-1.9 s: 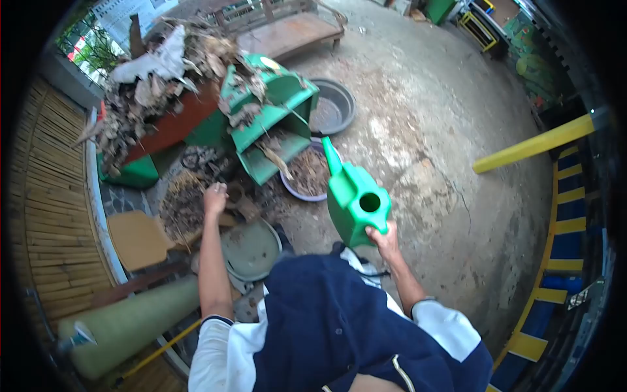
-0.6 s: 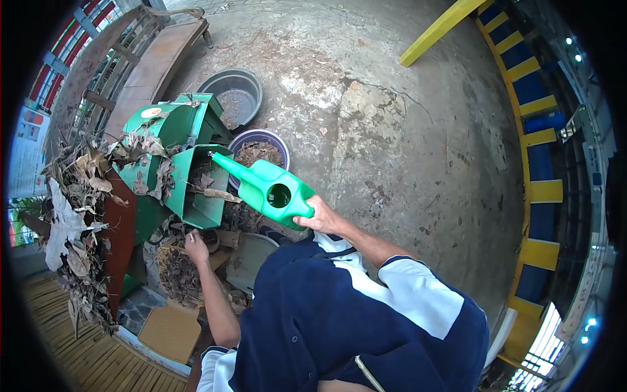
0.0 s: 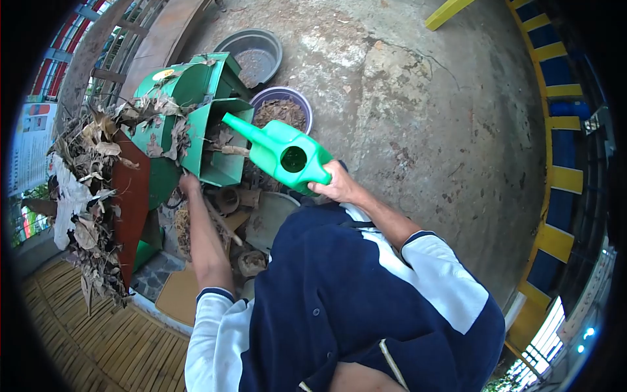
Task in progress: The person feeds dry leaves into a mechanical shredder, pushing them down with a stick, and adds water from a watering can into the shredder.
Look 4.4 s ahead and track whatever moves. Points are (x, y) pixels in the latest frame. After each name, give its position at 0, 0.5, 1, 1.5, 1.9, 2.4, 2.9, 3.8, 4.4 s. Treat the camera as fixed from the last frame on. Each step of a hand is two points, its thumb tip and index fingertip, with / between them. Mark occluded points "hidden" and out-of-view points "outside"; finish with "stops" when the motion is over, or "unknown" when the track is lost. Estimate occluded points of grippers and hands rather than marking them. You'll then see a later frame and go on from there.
green plastic watering can: (287, 156) (292, 154) (293, 159) (294, 160) (285, 160) (276, 157) (265, 159) (303, 148) (413, 86)
long wooden stick: (223, 223) (223, 223) (223, 223) (223, 223) (219, 230) (213, 238) (213, 245) (241, 221) (350, 245)
left hand: (191, 168)/(189, 174) (185, 182)/(184, 187) (189, 170)/(190, 181) (187, 170)/(188, 174) (193, 199)/(195, 206) (186, 196)/(185, 200) (181, 196)/(184, 201) (231, 222)/(230, 225) (324, 253)/(323, 264)
right hand: (311, 187)/(315, 183) (310, 184)/(315, 182) (316, 190)/(326, 188) (316, 192)/(321, 189) (304, 185)/(311, 181) (294, 184)/(304, 177) (273, 181)/(285, 173) (334, 175)/(339, 170) (440, 103)/(437, 103)

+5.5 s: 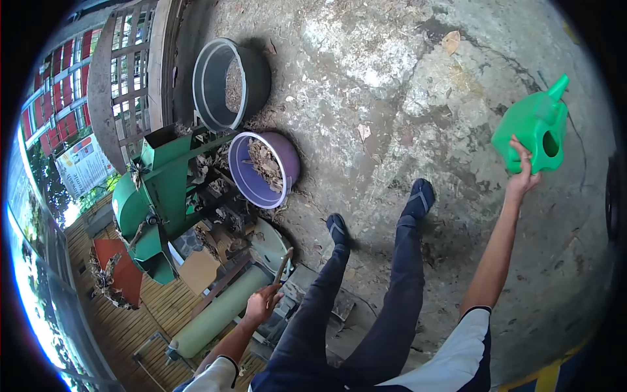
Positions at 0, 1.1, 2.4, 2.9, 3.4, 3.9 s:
green plastic watering can: (531, 131) (510, 148) stops
long wooden stick: (280, 271) (254, 304) (163, 121) (149, 112) hidden hidden
left hand: (282, 294)/(278, 286) (275, 335)/(265, 314) (170, 135)/(174, 135) (168, 121)/(171, 124) (286, 299)/(286, 298) (264, 307)/(266, 305)
right hand: (526, 151)/(517, 142) (456, 255)/(464, 253) (240, 100)/(251, 95) (255, 114)/(264, 109) (324, 154)/(329, 145) (501, 340)/(505, 337)

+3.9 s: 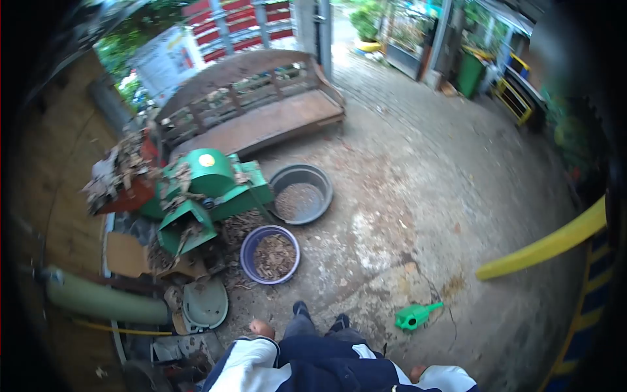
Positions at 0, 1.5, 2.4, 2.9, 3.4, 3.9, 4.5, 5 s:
long wooden stick: hidden (79, 241) (67, 174) (81, 161) (108, 154) (76, 152) (57, 185) (63, 173)
pile of dry leaves: (118, 171) (118, 171) (111, 176) (115, 176) (123, 171) (112, 176) (104, 182) (127, 174)
left hand: (267, 331)/(265, 332) (83, 279)/(82, 275) (40, 162)/(41, 173) (66, 141)/(66, 153) (112, 148)/(109, 161) (59, 134)/(60, 146) (38, 182)/(41, 190) (100, 157)/(102, 165)
right hand: (416, 364)/(416, 367) (147, 202)/(151, 190) (113, 173)/(119, 165) (117, 176)/(122, 161) (106, 172)/(118, 153) (115, 176)/(122, 162) (106, 177)/(111, 155) (107, 174)/(110, 154)

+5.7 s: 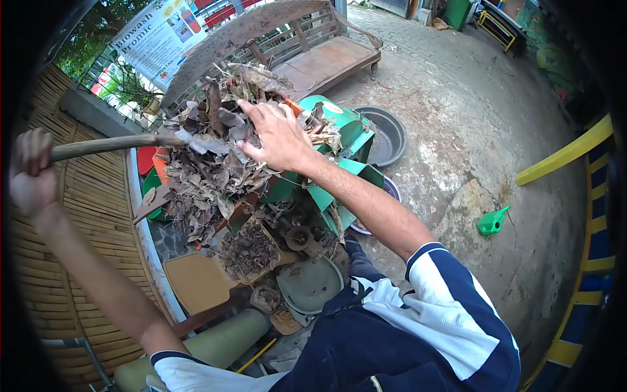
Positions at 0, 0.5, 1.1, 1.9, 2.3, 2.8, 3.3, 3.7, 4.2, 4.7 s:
long wooden stick: (106, 145) (210, 95) (122, 130) (154, 131) (146, 128) (137, 125) (127, 122) (202, 129) (191, 112) (187, 112)
pile of dry leaves: (218, 152) (231, 150) (245, 170) (227, 145) (233, 135) (226, 137) (235, 120) (233, 139) stops
right hand: (242, 145)/(247, 101) (248, 142)/(254, 101) (244, 145)/(253, 106) (252, 141)/(249, 98) (252, 141)/(246, 97) (254, 142)/(251, 96) (255, 142)/(243, 102) (256, 140)/(254, 102) (259, 140)/(254, 109) (258, 148)/(250, 115)

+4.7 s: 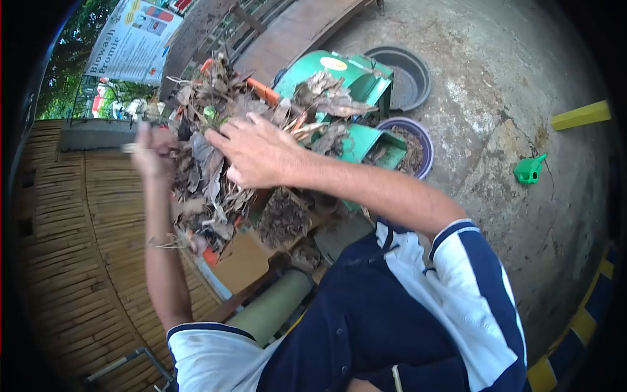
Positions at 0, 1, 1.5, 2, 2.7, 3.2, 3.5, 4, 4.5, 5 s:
long wooden stick: (153, 149) (99, 174) (177, 148) (181, 135) (90, 184) (168, 146) (158, 144) (137, 155) (117, 168) (161, 130)
pile of dry leaves: (211, 162) (194, 172) (210, 173) (215, 150) (192, 158) (224, 158) (223, 157) (221, 146) (221, 158) (228, 148)
right hand: (236, 168)/(215, 132) (235, 172)/(219, 151) (225, 160)/(220, 133) (211, 170)/(209, 110) (216, 174)/(203, 120) (228, 179)/(211, 125) (228, 182)/(207, 149) (227, 167)/(216, 123) (235, 181)/(221, 148) (234, 175)/(230, 141)

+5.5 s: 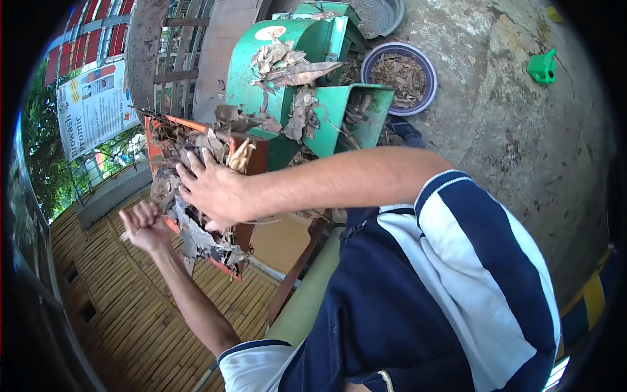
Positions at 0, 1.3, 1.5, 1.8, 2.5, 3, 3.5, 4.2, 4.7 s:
long wooden stick: (157, 214) (138, 227) (111, 254) (112, 242) (119, 203) (174, 173) (89, 200) (164, 171) (119, 290)
pile of dry leaves: (198, 198) (203, 202) (191, 204) (190, 195) (177, 238) (189, 200) (177, 242) (198, 206) (177, 238)
left hand: (119, 211)/(137, 228) (91, 249)/(114, 257) (63, 312)/(81, 322) (155, 182)/(164, 181) (72, 215)/(89, 226) (156, 161)/(170, 162) (42, 224)/(59, 231) (140, 165)/(156, 178) (92, 325)/(105, 326)
right hand: (210, 224)/(181, 182) (217, 221)/(184, 185) (212, 221)/(177, 184) (210, 219)/(159, 181) (208, 233)/(187, 218) (195, 219)/(173, 203) (209, 225)/(188, 201) (209, 225)/(189, 197) (212, 220)/(195, 199)

